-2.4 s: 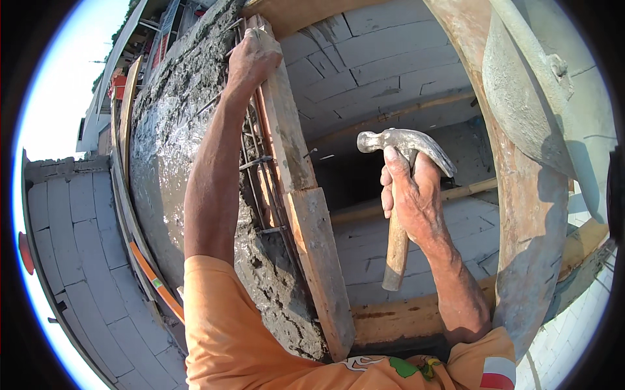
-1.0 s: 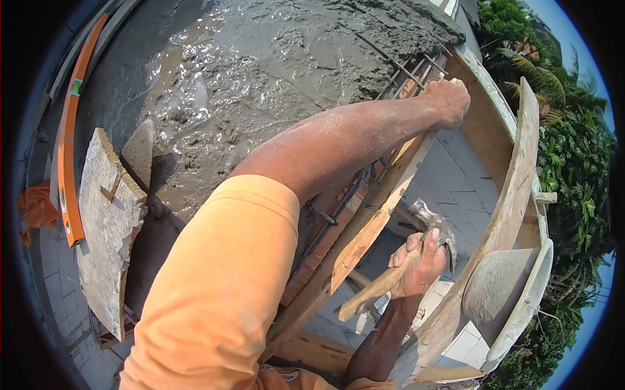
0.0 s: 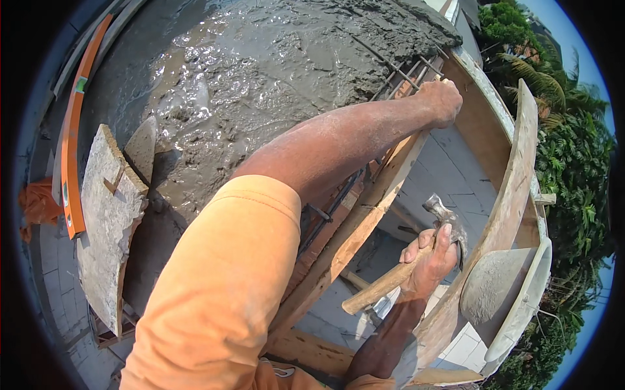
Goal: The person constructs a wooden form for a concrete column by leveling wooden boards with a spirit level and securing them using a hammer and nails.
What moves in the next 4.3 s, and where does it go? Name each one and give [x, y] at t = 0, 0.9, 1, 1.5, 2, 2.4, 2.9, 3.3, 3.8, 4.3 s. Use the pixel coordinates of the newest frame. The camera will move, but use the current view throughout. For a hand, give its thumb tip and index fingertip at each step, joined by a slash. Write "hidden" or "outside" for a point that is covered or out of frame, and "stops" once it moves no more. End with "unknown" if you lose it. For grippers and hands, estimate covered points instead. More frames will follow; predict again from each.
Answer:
claw hammer with wooden handle: [415, 261] [394, 249] [397, 249] [416, 245] [460, 263] [414, 246] [381, 233] [386, 227] [390, 232] [419, 236]
narrow wooden plank: [386, 190] [377, 137] [376, 133] [371, 125] [372, 124] [373, 125] [384, 132] [375, 136] [380, 130] [386, 133]
left hand: [444, 111]/[444, 98] [432, 105]/[441, 87] [430, 104]/[442, 81] [429, 101]/[442, 78] [429, 98]/[439, 74] [428, 98]/[441, 73] [432, 101]/[439, 75] [436, 99]/[439, 80] stops
right hand: [453, 225]/[436, 226] [424, 223]/[403, 223] [427, 222]/[406, 222] [439, 222]/[425, 214] [481, 243]/[462, 233] [432, 220]/[418, 212] [363, 217]/[372, 230] [375, 221]/[381, 223] [369, 222]/[369, 216] [394, 223]/[396, 224]

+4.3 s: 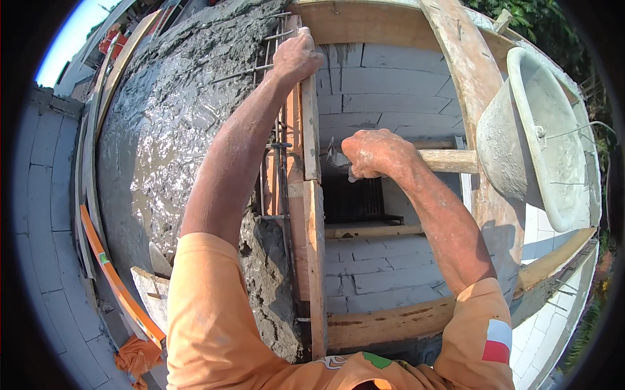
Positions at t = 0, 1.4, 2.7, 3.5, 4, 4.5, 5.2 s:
claw hammer with wooden handle: [400, 160] [394, 158] [409, 259] [437, 317] [421, 324] [420, 328] [411, 340]
narrow wooden plank: [310, 107] [315, 103] [372, 100] [59, 312] [94, 316] [96, 290] [90, 346]
left hand: [312, 51]/[303, 35] [321, 47]/[310, 39] [383, 38]/[372, 20] [58, 311]/[59, 311] [103, 299]/[108, 300] [111, 277]/[113, 270] [155, 353]/[147, 337]
right hand: [368, 169]/[372, 167] [380, 152]/[380, 141] [395, 266]/[404, 250] [416, 306]/[424, 297] [403, 312]/[410, 306] [400, 317]/[410, 311] [391, 326]/[400, 316]

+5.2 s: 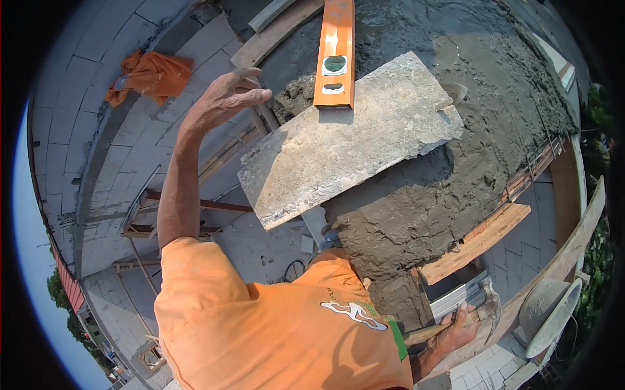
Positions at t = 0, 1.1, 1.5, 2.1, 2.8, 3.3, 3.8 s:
claw hammer with wooden handle: [459, 320] [456, 270] [476, 314] outside [399, 380] [374, 388] [398, 367]
wide cement-stained board: [350, 138] [371, 169] [456, 202] [461, 363] [448, 362] [448, 338] [451, 294]
left hand: [271, 93]/[256, 72] [271, 192]/[289, 171] [327, 232]/[348, 191] [455, 339]/[463, 322] [443, 345]/[447, 335] [485, 305]/[480, 302] [495, 275]/[491, 270]
right hand: [466, 301]/[469, 301] [449, 253]/[453, 251] [485, 305]/[488, 293] outside [416, 384]/[413, 384] outside/[390, 386] [416, 369]/[412, 361]

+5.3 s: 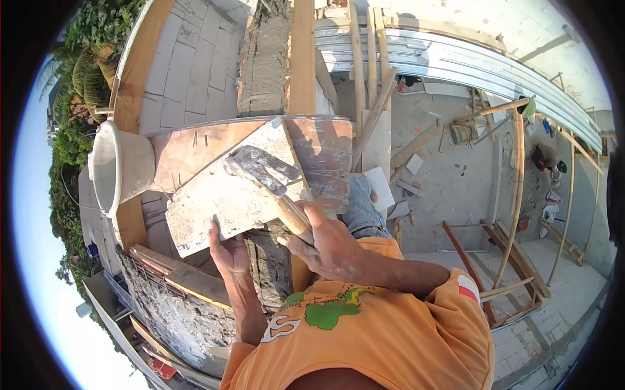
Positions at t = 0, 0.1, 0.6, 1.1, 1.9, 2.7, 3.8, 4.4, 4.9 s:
claw hammer with wooden handle: [281, 200] [286, 186] [177, 175] [239, 172] [244, 171] [230, 134] stops
wide cement-stained board: [234, 187] [240, 193] [222, 203] [218, 213] [218, 208] [194, 254] [187, 285] [178, 298] [175, 314]
split cement-stained wood strip: hidden hidden hidden hidden hidden hidden [192, 193] [238, 140] [242, 149]
left hand: [211, 223]/[214, 210] [217, 220]/[217, 211] [221, 211]/[223, 206] [223, 213]/[223, 206] [224, 206]/[221, 199] [192, 273]/[190, 255] [177, 294]/[172, 267] [171, 314]/[170, 303] [172, 327]/[168, 316]
right hand: [288, 237]/[298, 205] [292, 230]/[298, 197] [208, 223]/[209, 191] [256, 190]/[261, 167] [263, 189]/[268, 168] [253, 149]/[248, 124] [202, 245]/[213, 212] [259, 187]/[271, 153] [272, 180]/[250, 150]

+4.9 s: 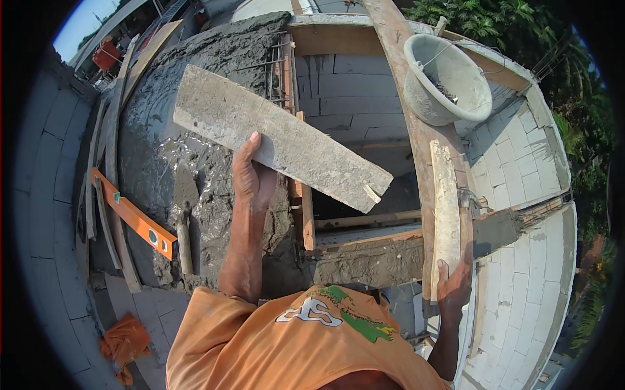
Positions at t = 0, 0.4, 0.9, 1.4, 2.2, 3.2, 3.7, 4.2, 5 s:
wide cement-stained board: [278, 138] [272, 69] [330, 60] [329, 65] [344, 62] [304, 73] [300, 75] [298, 68] [310, 71]
split cement-stained wood strip: [444, 216] [448, 197] stops
left hand: [256, 132]/[264, 120] [262, 38]/[260, 38] [341, 28]/[330, 33] [288, 13]/[298, 15] [351, 80]/[317, 47] [295, 114]/[278, 104] [310, 98]/[290, 90] [302, 107]/[282, 82] [320, 104]/[307, 89]
right hand: [443, 261]/[467, 247] [374, 193]/[407, 157] [326, 99]/[339, 80] [385, 95]/[336, 97] [360, 30]/[326, 36] [306, 58]/[300, 62] [296, 66]/[292, 68] [293, 65]/[289, 70] [310, 79]/[312, 77]

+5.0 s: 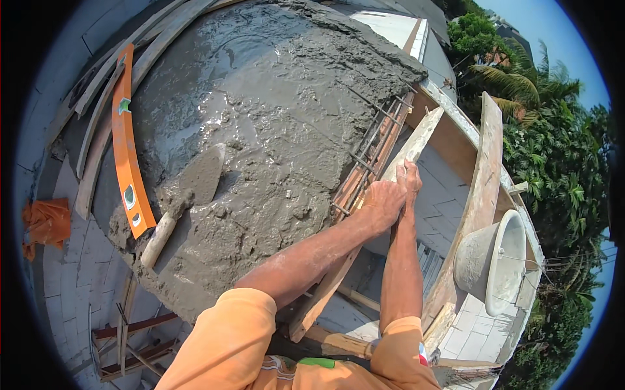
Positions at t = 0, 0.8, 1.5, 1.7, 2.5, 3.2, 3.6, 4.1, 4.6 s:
wide cement-stained board: [408, 156] [396, 149] [403, 151] [402, 146] [399, 149] [399, 149] [399, 153] [404, 156] [396, 151]
metal nail: hidden hidden hidden hidden hidden hidden [504, 251] [399, 338] [369, 193]
left hand: [392, 197]/[393, 172] [379, 178]/[382, 146] [380, 179]/[382, 158] [372, 176]/[378, 152] [370, 180]/[376, 145] [367, 182]/[373, 146] [376, 182]/[375, 155] [379, 184]/[379, 161] [371, 181]/[364, 168]
right hand: [401, 161]/[402, 158] [408, 264]/[431, 251] [434, 386]/[447, 383] [471, 363]/[480, 360] [486, 240]/[482, 234] [482, 259]/[481, 257] [516, 262]/[517, 256] [413, 323]/[409, 328] [371, 193]/[368, 194]

